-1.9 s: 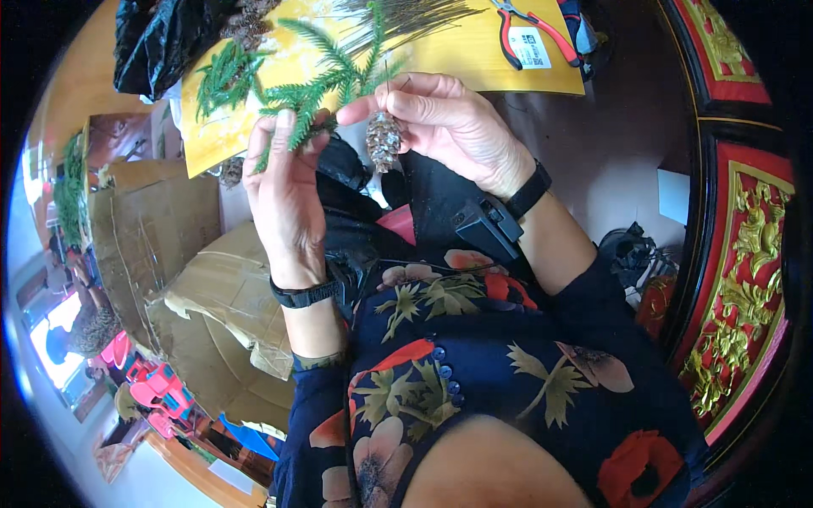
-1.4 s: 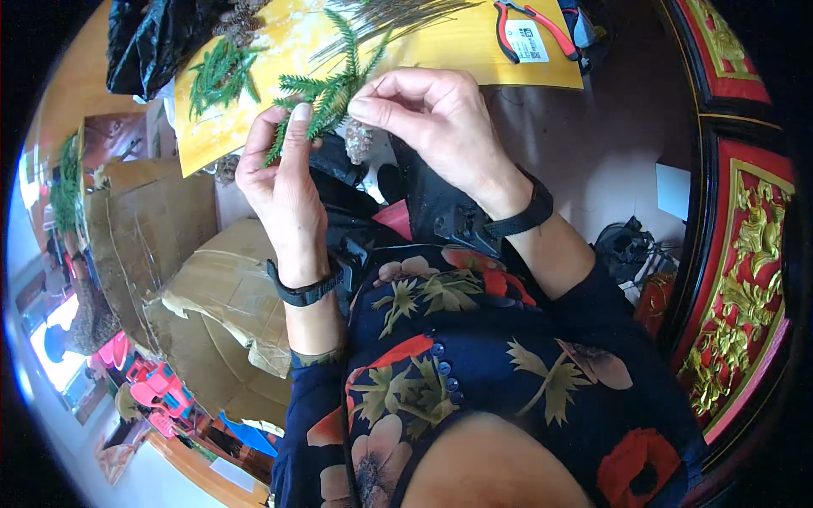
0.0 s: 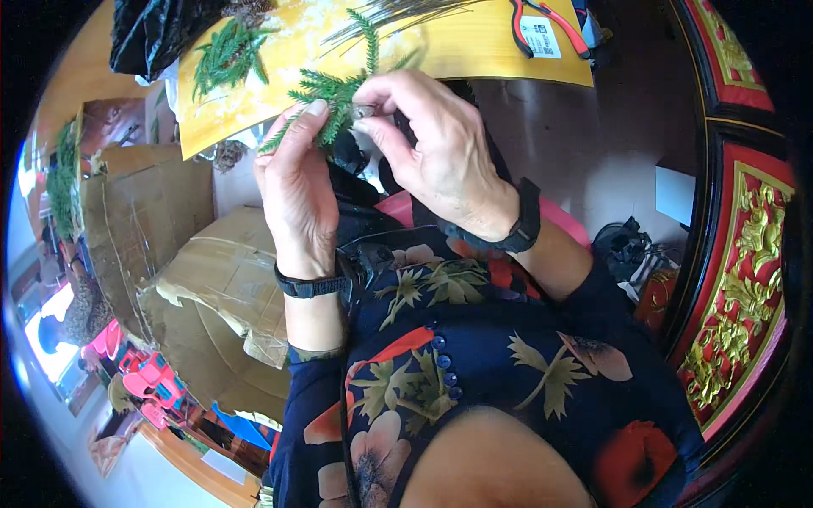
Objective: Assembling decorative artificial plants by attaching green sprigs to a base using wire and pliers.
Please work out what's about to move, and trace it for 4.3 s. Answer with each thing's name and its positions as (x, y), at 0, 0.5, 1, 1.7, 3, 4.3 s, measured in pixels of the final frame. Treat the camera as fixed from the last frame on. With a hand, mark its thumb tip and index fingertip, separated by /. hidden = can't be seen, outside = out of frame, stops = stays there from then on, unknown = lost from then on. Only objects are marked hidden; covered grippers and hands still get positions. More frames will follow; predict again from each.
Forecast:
green artificial pine sprig: (340, 91) (350, 93) (345, 90) (296, 142) (236, 176) (282, 209)
small frosted pine cone: (363, 117) hidden hidden (302, 169) (248, 201) (269, 216)
left hand: (314, 109)/(315, 95) (346, 115)/(341, 109) (344, 111)/(333, 112) (276, 155)/(272, 152) (228, 186)/(229, 176) (253, 180)/(245, 170)
right hand: (368, 124)/(369, 95) (379, 120)/(373, 103) (376, 119)/(374, 104) outside/(401, 464) (160, 452)/(179, 449) (256, 169)/(258, 154)

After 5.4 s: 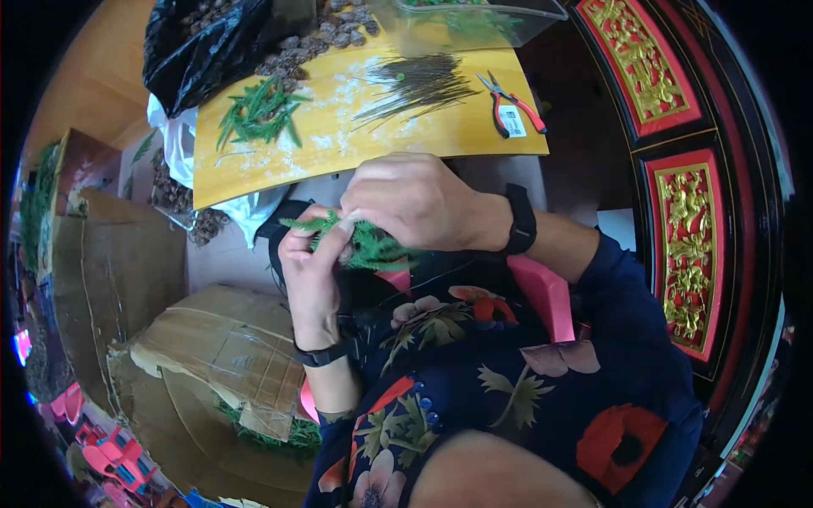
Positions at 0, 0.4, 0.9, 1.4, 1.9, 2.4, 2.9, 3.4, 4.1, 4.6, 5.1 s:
green artificial pine sprig: (363, 239) (351, 224) (359, 229) (357, 230) (358, 241) (367, 260) (350, 234) (361, 260) (361, 238) (347, 228) (343, 226)
small frosted pine cone: (347, 251) (346, 247) (346, 242) (343, 244) (336, 250) (339, 262) (339, 246) (332, 260) (335, 244) (338, 241) (339, 238)
red and black needle-nose pliers: (507, 103) (507, 103) (501, 102) (475, 111) (385, 184) (385, 187) (374, 194) (376, 182) (376, 181) (384, 191) (380, 195)
left hand: (349, 226)/(341, 217) (361, 213)/(354, 208) (336, 210)/(333, 206) (331, 210)/(326, 204) (323, 216)/(321, 209) (336, 227)/(337, 218) (323, 209)/(317, 205) (324, 221)/(320, 205) (322, 210)/(325, 202) (323, 206)/(317, 200) (322, 207)/(318, 202)
right hand: (359, 219)/(359, 211) (386, 182)/(390, 177) (498, 130)/(521, 106) (479, 130)/(489, 112) (425, 193)/(391, 168) (411, 195)/(377, 172) (402, 212)/(388, 188) (391, 191)/(360, 163) (393, 199)/(380, 179) (398, 213)/(401, 198) (393, 219)/(404, 204)

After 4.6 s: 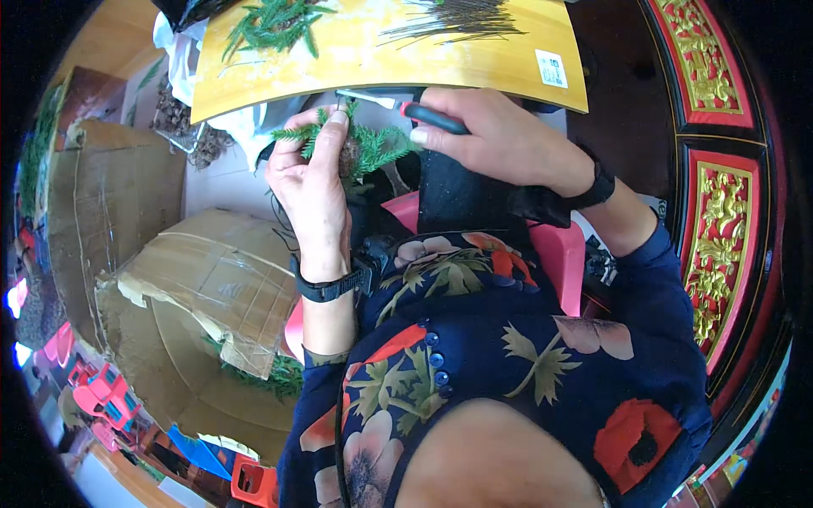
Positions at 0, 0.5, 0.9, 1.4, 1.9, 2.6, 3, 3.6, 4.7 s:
green artificial pine sprig: (361, 144) (356, 141) (350, 136) (352, 136) (346, 137) (362, 142) (359, 148) (342, 131) (353, 148)
small frosted pine cone: (348, 157) (349, 154) hidden hidden hidden (343, 153) (330, 148) stops
red and black needle-nose pliers: (409, 109) (404, 112) (401, 109) (405, 114) (394, 119) (398, 105) (385, 100) (391, 97) (389, 114)
right hand: (422, 136)/(427, 121) (416, 141)/(429, 128) (415, 138)/(424, 125) (423, 138)/(432, 119) (410, 149)/(420, 134) (416, 127)/(430, 111) (417, 98)/(405, 59) (418, 134)/(405, 108) (418, 147)/(406, 119)

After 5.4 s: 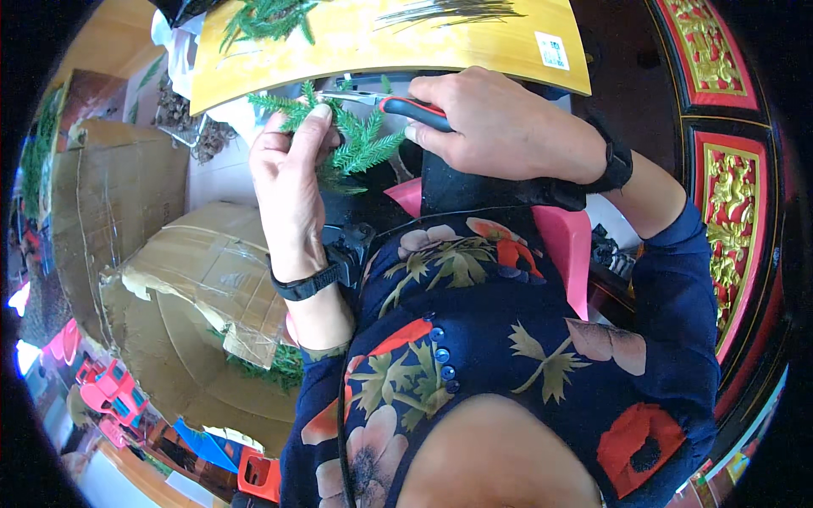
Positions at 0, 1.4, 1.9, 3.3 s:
green artificial pine sprig: (348, 133) (354, 139) (353, 130) (344, 100)
small frosted pine cone: (329, 140) (331, 142) (327, 132) (343, 113)
red and black needle-nose pliers: (389, 103) (392, 106) (394, 88) (395, 87)
left hand: (319, 108)/(319, 108) (321, 111)/(324, 110) (314, 111)/(325, 108) (336, 116)/(315, 86)
right hand: (419, 129)/(420, 105) (422, 125)/(425, 103) (411, 115)/(418, 91) (423, 109)/(428, 92)

